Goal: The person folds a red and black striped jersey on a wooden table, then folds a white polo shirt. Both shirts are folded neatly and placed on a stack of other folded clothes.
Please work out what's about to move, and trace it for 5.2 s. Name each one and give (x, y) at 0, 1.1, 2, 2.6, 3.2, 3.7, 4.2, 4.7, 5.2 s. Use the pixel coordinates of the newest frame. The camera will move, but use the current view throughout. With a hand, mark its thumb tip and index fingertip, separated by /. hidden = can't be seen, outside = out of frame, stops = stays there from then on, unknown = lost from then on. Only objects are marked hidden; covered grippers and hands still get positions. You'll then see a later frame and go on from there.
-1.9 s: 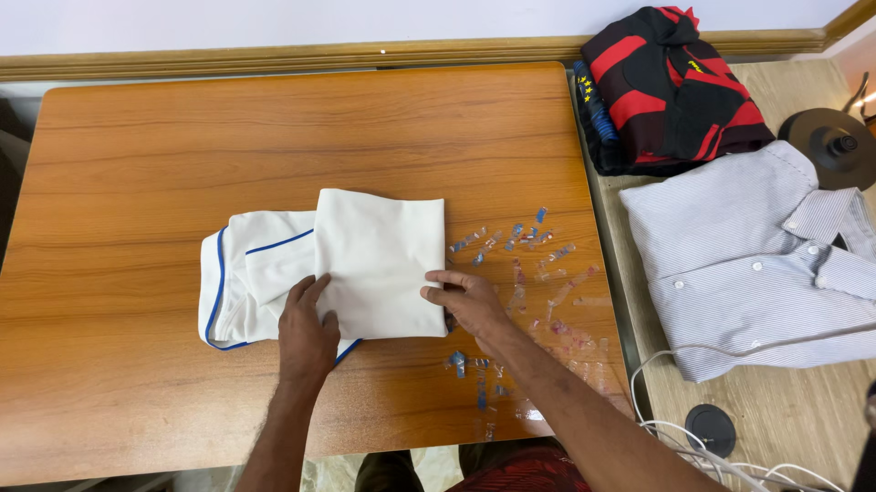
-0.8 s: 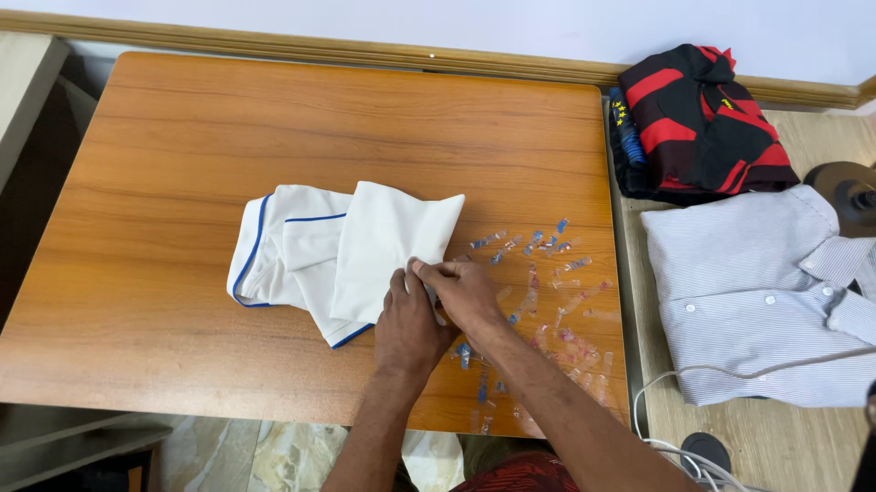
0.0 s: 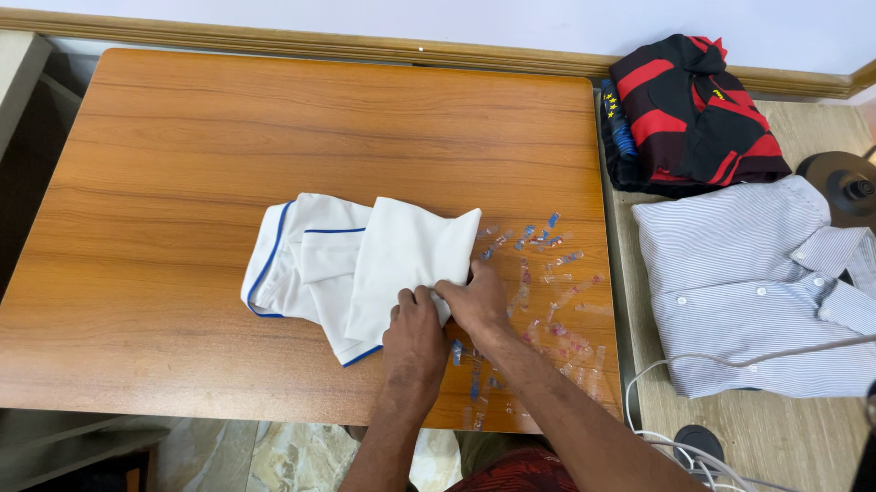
white polo shirt with blue trim: (359, 273) (346, 288) (346, 289) (350, 292) (356, 281) (343, 275) (383, 257) (387, 295) (383, 284)
left hand: (443, 334)/(426, 301) (311, 334)/(287, 295) (305, 344)/(272, 313) (332, 339)/(319, 323) (415, 364)/(381, 300) (352, 338)/(343, 293) (343, 288)/(354, 278) (366, 335)/(339, 348) (352, 343)/(329, 336)
right hand: (442, 287)/(452, 278) (382, 342)/(374, 280) (388, 311)/(391, 294) (387, 308)/(387, 299) (387, 303)/(395, 290) (390, 315)/(389, 311) (429, 264)/(416, 274) (423, 310)/(451, 287) (406, 309)/(417, 243)

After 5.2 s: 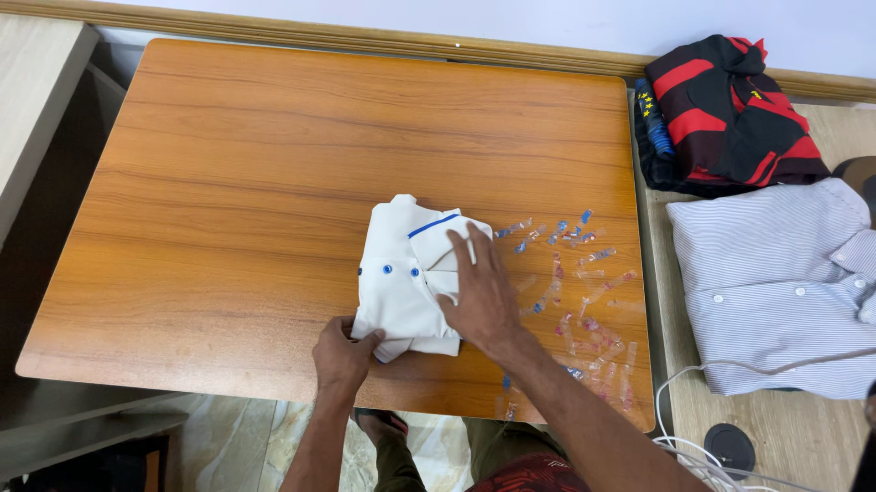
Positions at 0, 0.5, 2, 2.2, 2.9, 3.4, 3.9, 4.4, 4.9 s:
white polo shirt with blue trim: (415, 276) (414, 269) (409, 265) (409, 268) (403, 280) (402, 291) (403, 302) stops
left hand: (380, 334)/(356, 326) (359, 311)/(364, 326) (371, 298)/(337, 285) (384, 312)/(338, 318) (385, 314)/(380, 325) (388, 322)/(374, 326) (365, 333)/(345, 334) (375, 337)/(354, 332) (361, 364)/(342, 359)
right hand: (439, 301)/(453, 235) (432, 341)/(410, 294) (431, 337)/(431, 291) (435, 323)/(439, 295) (468, 281)/(482, 278) (456, 298)/(463, 286) (449, 308)/(455, 297) (451, 306)/(455, 294) (442, 310)/(452, 300)

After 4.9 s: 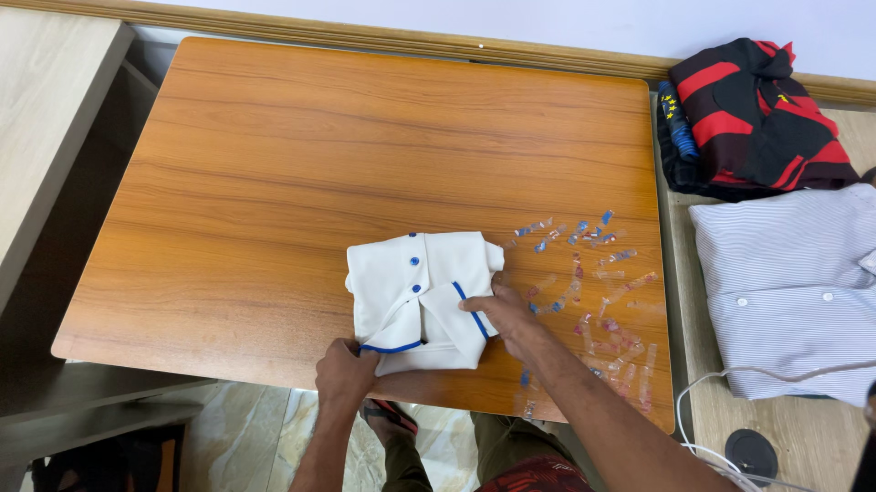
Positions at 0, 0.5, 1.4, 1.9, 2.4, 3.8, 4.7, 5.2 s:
white polo shirt with blue trim: (422, 299) (425, 290) (429, 294) (430, 289) (415, 294) (515, 254) (496, 255) (469, 272)
left hand: (375, 355)/(356, 349) (377, 334)/(356, 333) (391, 330)/(369, 311) (373, 317)/(353, 287) (385, 274)/(348, 264) (466, 259)/(456, 233) (484, 279)/(475, 288) (431, 273)/(400, 277)
right hand: (457, 304)/(466, 295) (453, 301)/(461, 292) (465, 303)/(473, 294) (494, 303)/(497, 300) (461, 307)/(477, 300) (460, 303)/(462, 302) (551, 255)/(585, 240) (525, 312)/(531, 294)

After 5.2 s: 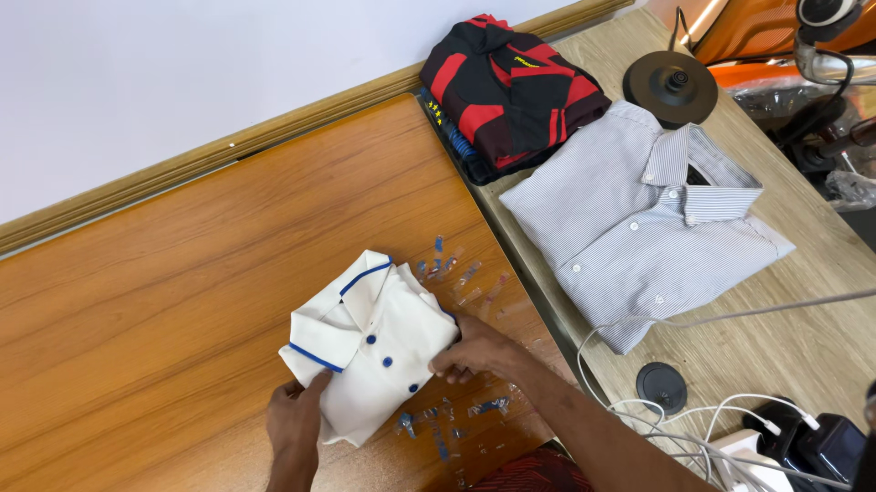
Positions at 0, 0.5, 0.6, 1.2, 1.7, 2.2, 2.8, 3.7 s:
white polo shirt with blue trim: (370, 346) (392, 350) (399, 359) (424, 205) (536, 101) stops
left hand: (331, 371)/(308, 386) (353, 366)/(344, 386) (357, 367)/(345, 383) (390, 201)/(370, 161) (457, 209)/(441, 161) (427, 383)/(416, 334) (395, 445)/(396, 386) (228, 360)/(261, 420)
right hand: (430, 368)/(434, 336) (442, 357)/(445, 330) (439, 362)/(444, 325) (488, 219)/(500, 186) (537, 169)/(558, 158) (485, 269)/(488, 260) (437, 382)/(440, 371) (356, 344)/(385, 399)

